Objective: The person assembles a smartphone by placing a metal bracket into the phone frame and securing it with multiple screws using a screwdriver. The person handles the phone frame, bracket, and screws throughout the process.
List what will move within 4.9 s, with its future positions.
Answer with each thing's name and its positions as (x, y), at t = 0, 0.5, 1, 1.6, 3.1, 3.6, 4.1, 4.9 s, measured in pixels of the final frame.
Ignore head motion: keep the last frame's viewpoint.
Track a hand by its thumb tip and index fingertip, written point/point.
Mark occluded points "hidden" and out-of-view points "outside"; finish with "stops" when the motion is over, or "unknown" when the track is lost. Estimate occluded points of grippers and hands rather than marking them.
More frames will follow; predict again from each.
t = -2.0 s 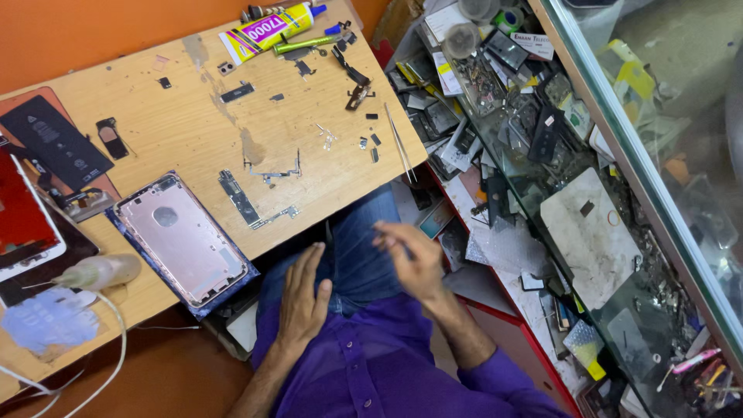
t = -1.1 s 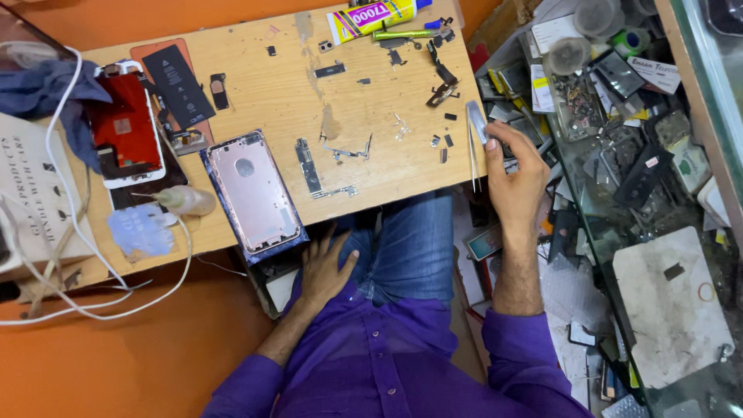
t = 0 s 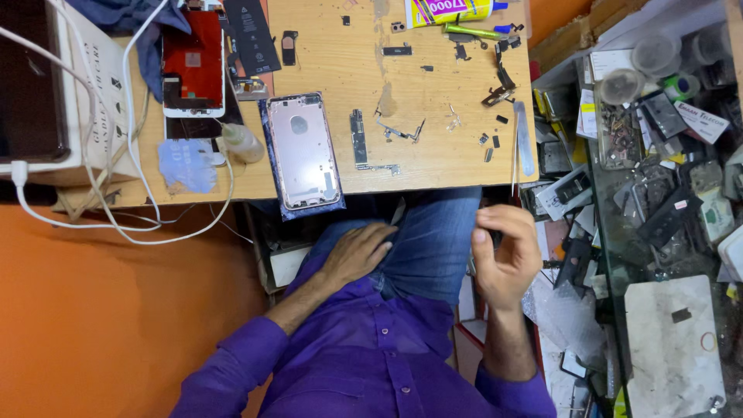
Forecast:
phone logic board: (360, 142) (367, 148) (360, 159) (370, 187) hidden (255, 57) stops
left hand: (390, 246)/(393, 228) (380, 239)/(377, 234) (380, 236)/(377, 235) (380, 235)/(375, 235) (378, 237)/(373, 239) (380, 234)/(378, 231) (438, 296)/(456, 267) (334, 217)/(302, 192)
right hand: (473, 219)/(483, 208) (373, 135)/(351, 136) (355, 155)/(349, 151) (374, 171)/(351, 155) unknown

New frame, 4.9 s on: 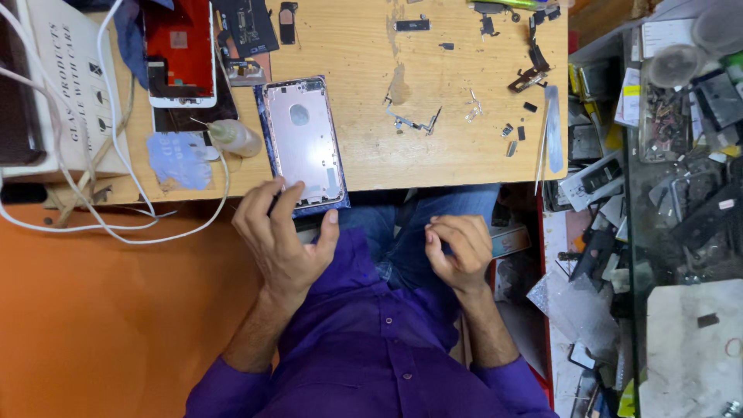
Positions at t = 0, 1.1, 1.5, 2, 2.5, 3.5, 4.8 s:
pink phone frame: (303, 143) (297, 145) (301, 149) (314, 158) (339, 142) (350, 153) (349, 154)
dark blue bubble-wrap pad: (302, 147) (295, 148) (299, 152) (312, 162) (336, 147) (350, 157) (352, 159)
thin silver flex cable with brackets: (413, 124) (413, 124) (413, 124) (413, 124) (413, 124) (389, 114) (379, 106)
left hand: (337, 211)/(300, 187) (343, 203)/(290, 167) (344, 208)/(291, 170) (358, 213)/(307, 173) (348, 205)/(335, 174) (365, 196)/(341, 120) (366, 194)/(341, 118)
right hand: (428, 225)/(431, 227) (427, 148)/(428, 142) (433, 151)/(434, 146) (435, 154)/(437, 146) (367, 209)/(379, 171) (393, 120)/(397, 113) (382, 106)/(391, 97)

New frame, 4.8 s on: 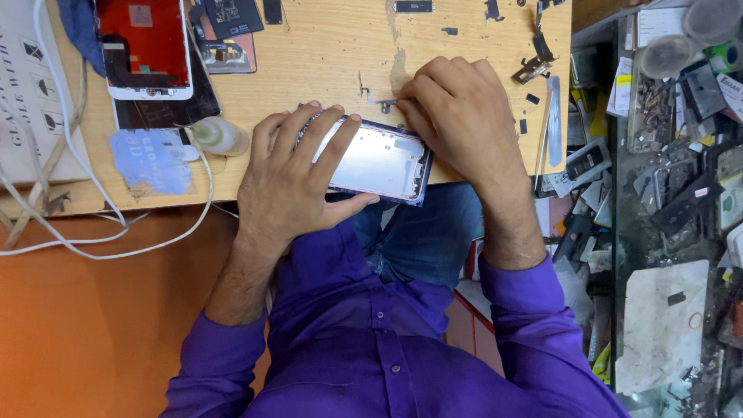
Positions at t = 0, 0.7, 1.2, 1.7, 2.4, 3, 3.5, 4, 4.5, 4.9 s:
pink phone frame: (360, 157) (365, 157) (373, 157) (375, 162) (379, 164) (368, 164) (364, 158) (375, 160) (382, 185) (378, 180)
dark blue bubble-wrap pad: (360, 160) (362, 161) (363, 158) (360, 162) (363, 161) (363, 161) (363, 161) (363, 161) (376, 181) (374, 178)
wide black flex cable assembly: (539, 56) (539, 56) (539, 56) (539, 56) (539, 56) (541, 59) (689, 128) (478, 247) (438, 184) (460, 162)
left hand: (377, 201)/(354, 118) (377, 195)/(355, 120) (378, 194)/(358, 119) (383, 202)/(362, 121) (385, 204)/(362, 121) (379, 208)/(354, 128) (377, 203)/(356, 123) (368, 205)/(372, 128) (392, 224)/(362, 161) (391, 218)/(353, 158)
right hand: (399, 104)/(410, 96) (431, 147)/(438, 138) (433, 231)/(438, 230) (439, 231)/(445, 232) (431, 240)/(437, 239) (563, 85)/(559, 69) (687, 168)/(704, 163) (493, 260)/(493, 246) (452, 197)/(479, 179) (478, 180)/(496, 162)

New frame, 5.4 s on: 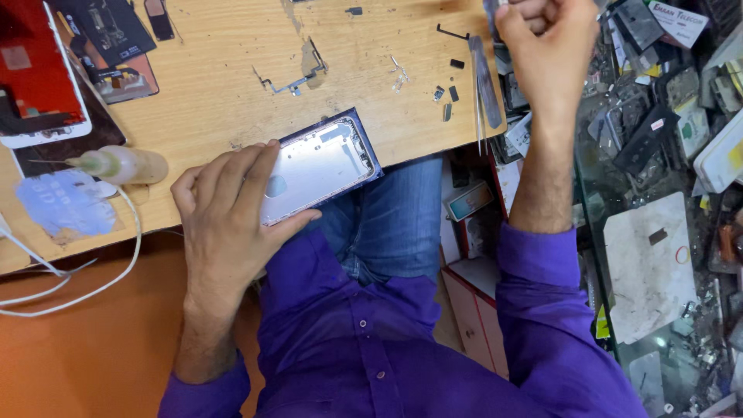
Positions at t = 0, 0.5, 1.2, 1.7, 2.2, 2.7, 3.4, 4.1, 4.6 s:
pink phone frame: (302, 172) (300, 167) (299, 165) (297, 163) (297, 161) (297, 161) (297, 161) (300, 161) (302, 156)
wide black flex cable assembly: (496, 16) (451, 16) (451, 16) (451, 16) (451, 16) hidden hidden hidden hidden
tiny metal button piece: hidden hidden (399, 91) (401, 89) (427, 161) (368, 209) (350, 221) (356, 167) (332, 163)
left hand: (315, 221)/(270, 149) (311, 214)/(271, 137) (313, 211)/(268, 139) (311, 207)/(264, 137) (313, 214)/(279, 170) (365, 215)/(359, 206) (342, 226)/(334, 218) (299, 190)/(273, 132) (276, 169)/(285, 139)
right hand: (503, 8)/outside (464, 46)/(470, 36) (414, 81)/(424, 78) (413, 87)/(416, 83) (420, 154)/(426, 153) (375, 207)/(374, 208) (360, 223)/(361, 208) (362, 167)/(363, 160) (346, 173)/(339, 163)

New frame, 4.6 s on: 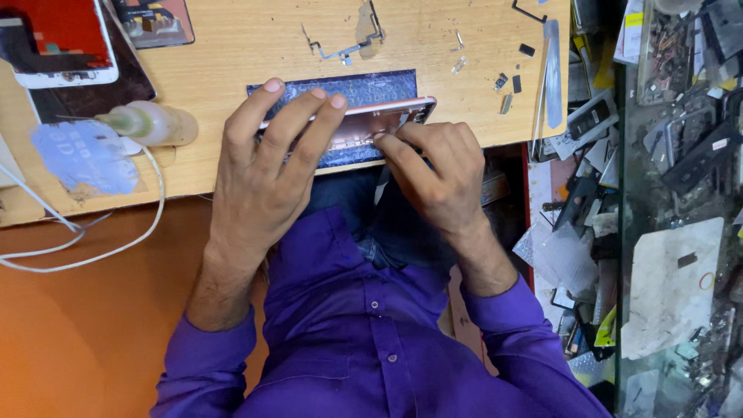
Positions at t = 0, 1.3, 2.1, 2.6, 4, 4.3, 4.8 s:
tiny metal button piece: (459, 64) (459, 64) (464, 70) (461, 75) (364, 146) hidden hidden
tiny metal button piece: hidden hidden hidden hidden (453, 64) (453, 64) (468, 60)
left hand: (314, 136)/(335, 106) (320, 137)/(345, 122) (304, 147)/(307, 117) (301, 164)/(308, 122) (311, 181)/(312, 132) (314, 160)/(311, 121) (316, 153)/(322, 122)
right hand: (389, 151)/(386, 140) (409, 155)/(392, 138) (478, 77)/(477, 72) (473, 84)/(478, 80) (379, 160)/(370, 148) (495, 124)/(502, 122) (481, 66)/(485, 59)

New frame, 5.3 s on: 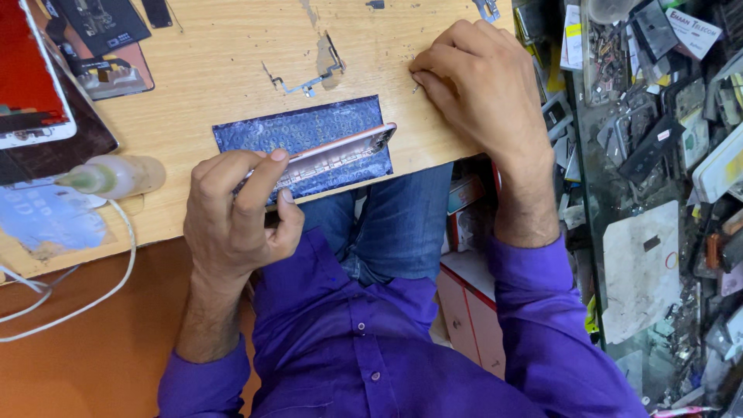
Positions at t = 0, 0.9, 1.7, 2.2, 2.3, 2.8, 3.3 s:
left hand: (280, 184)/(280, 155) (283, 184)/(287, 152) (277, 191)/(285, 152) (278, 189)/(287, 155) (278, 189)/(285, 156) (276, 191)/(283, 155) (304, 174)/(289, 153)
right hand: (425, 78)/(425, 69) (344, 173)/(346, 168) (366, 163)/(370, 156) (349, 176)/(350, 167) (340, 178)/(339, 167) (336, 176)/(336, 166) (351, 182)/(336, 168)

